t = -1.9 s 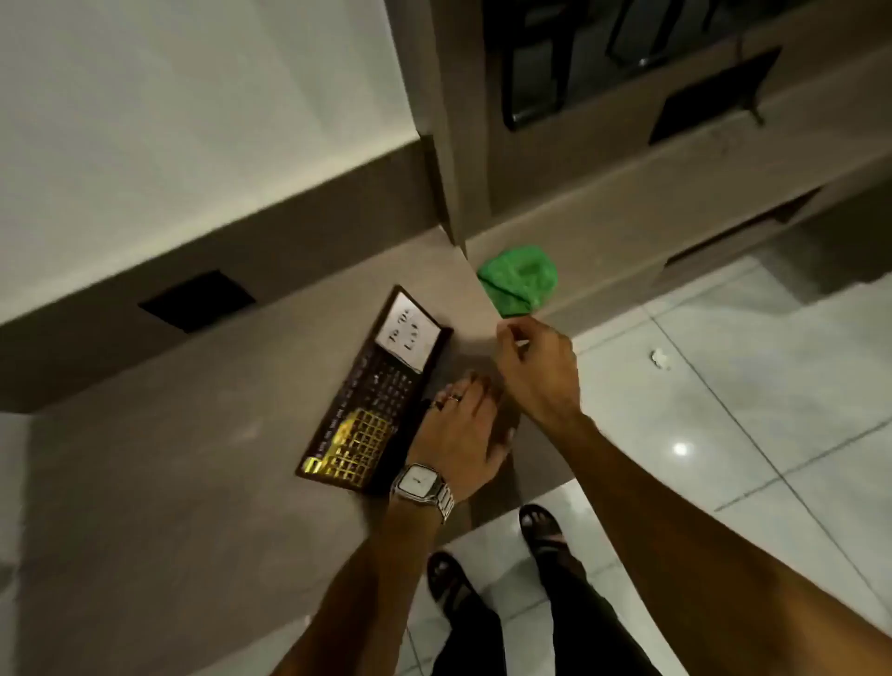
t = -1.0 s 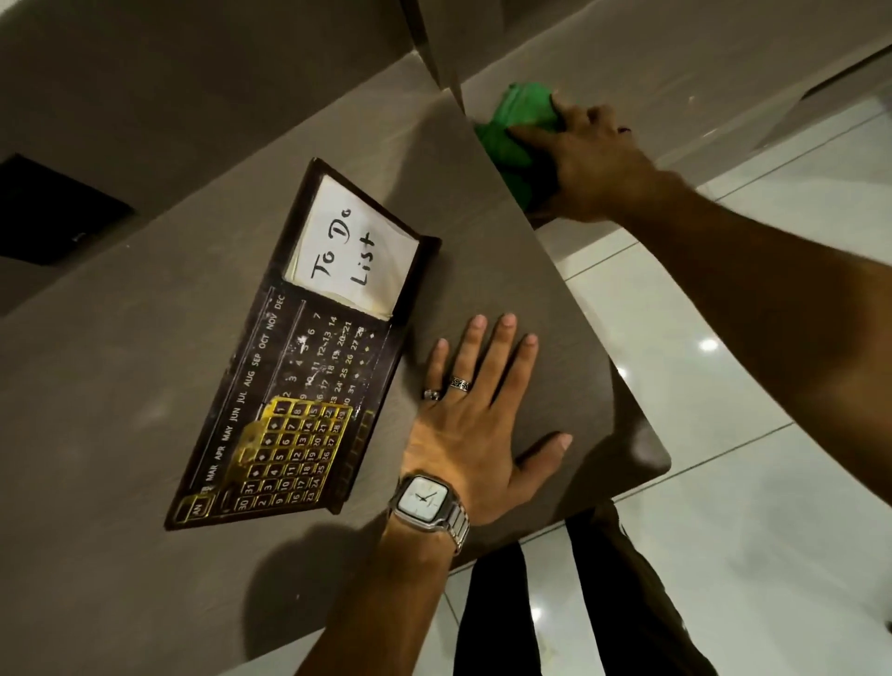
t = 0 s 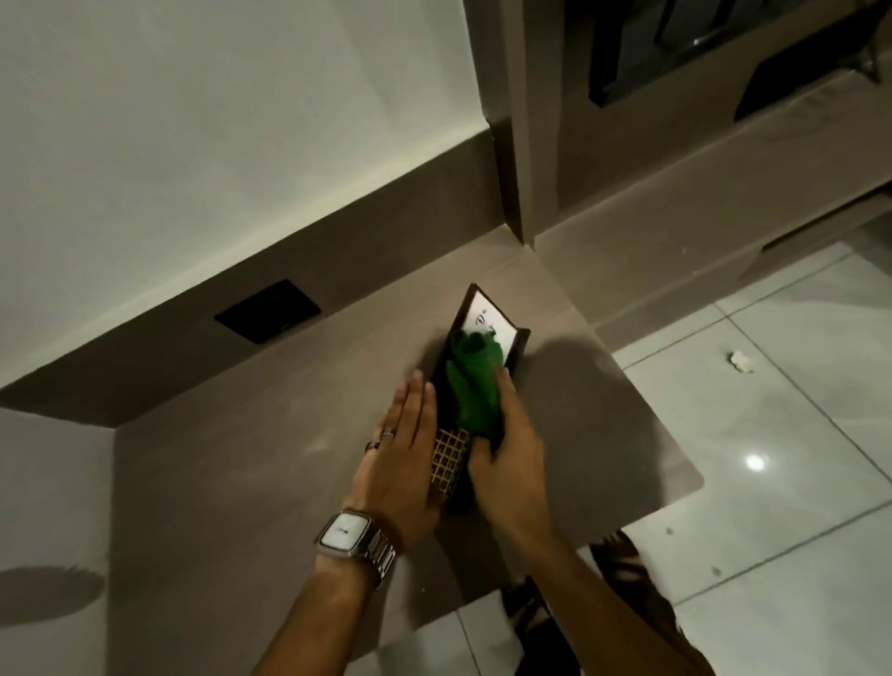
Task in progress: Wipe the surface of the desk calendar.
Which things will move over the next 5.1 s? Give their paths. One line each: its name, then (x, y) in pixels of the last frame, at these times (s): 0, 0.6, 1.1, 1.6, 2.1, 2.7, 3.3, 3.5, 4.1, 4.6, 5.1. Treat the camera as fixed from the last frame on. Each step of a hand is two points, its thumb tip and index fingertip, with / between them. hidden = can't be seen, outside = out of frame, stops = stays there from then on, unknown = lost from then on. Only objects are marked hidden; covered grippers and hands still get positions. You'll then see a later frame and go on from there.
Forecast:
green cloth: (474, 378) (441, 398) (467, 372) (450, 443) (477, 393) (528, 370) (532, 350) (471, 514) (514, 395) (524, 347) (518, 360)
left hand: (447, 472)/(421, 381) (441, 479)/(408, 402) (439, 496)/(415, 383) (453, 463)/(420, 381) (451, 500)/(421, 371) (438, 483)/(420, 374) stops
right hand: (478, 440)/(491, 369) (458, 465)/(449, 382) (481, 426)/(483, 359) (475, 483)/(439, 427) (503, 426)/(478, 378) (532, 402)/(523, 376) (534, 372)/(549, 341) (484, 523)/(476, 488) (537, 404)/(534, 399) (549, 353)/(547, 348) (540, 374)/(529, 346)

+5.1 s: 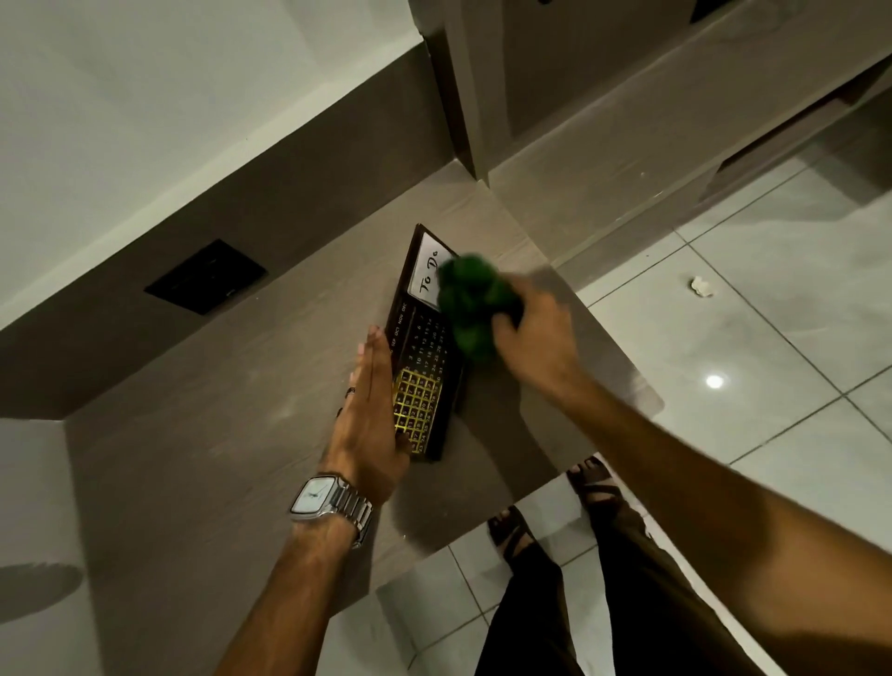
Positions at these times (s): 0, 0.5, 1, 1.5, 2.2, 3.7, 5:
green cloth: (477, 304) (427, 334) (425, 387) (432, 255) (432, 252) (440, 488) (452, 434)
left hand: (407, 434)/(370, 330) (422, 443)/(371, 328) (432, 454)/(374, 325) (427, 442)/(375, 325) (419, 441)/(375, 325) (405, 435)/(370, 321) (423, 440)/(373, 324)
right hand: (500, 315)/(486, 287) (440, 382)/(443, 305) (425, 436)/(408, 360) (463, 294)/(421, 236) (458, 292)/(426, 228) (461, 516)/(418, 485) (467, 433)/(445, 408)

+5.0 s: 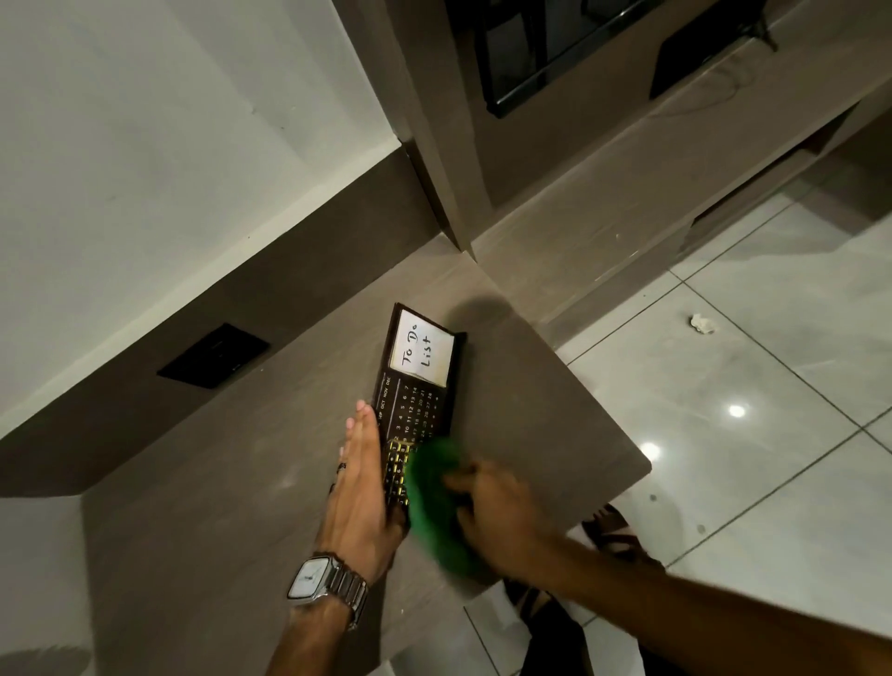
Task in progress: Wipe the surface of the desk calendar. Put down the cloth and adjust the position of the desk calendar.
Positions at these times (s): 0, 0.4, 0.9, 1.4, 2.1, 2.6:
green cloth: (442, 505) (508, 425) (533, 246) (523, 262) stops
brown desk calendar with To Do List note: (415, 413) (410, 413) (410, 413) (410, 413) (402, 416) (382, 434)
left hand: (415, 512)/(361, 405) (443, 470)/(384, 380) (564, 431)/(517, 371) (561, 438)/(516, 375) (426, 495)/(410, 489) (312, 509)/(311, 502)
right hand: (457, 503)/(436, 477) (531, 426)/(517, 385) (543, 265)/(538, 231) (523, 312)/(505, 264) (436, 319)/(418, 315) (433, 334)/(417, 331)

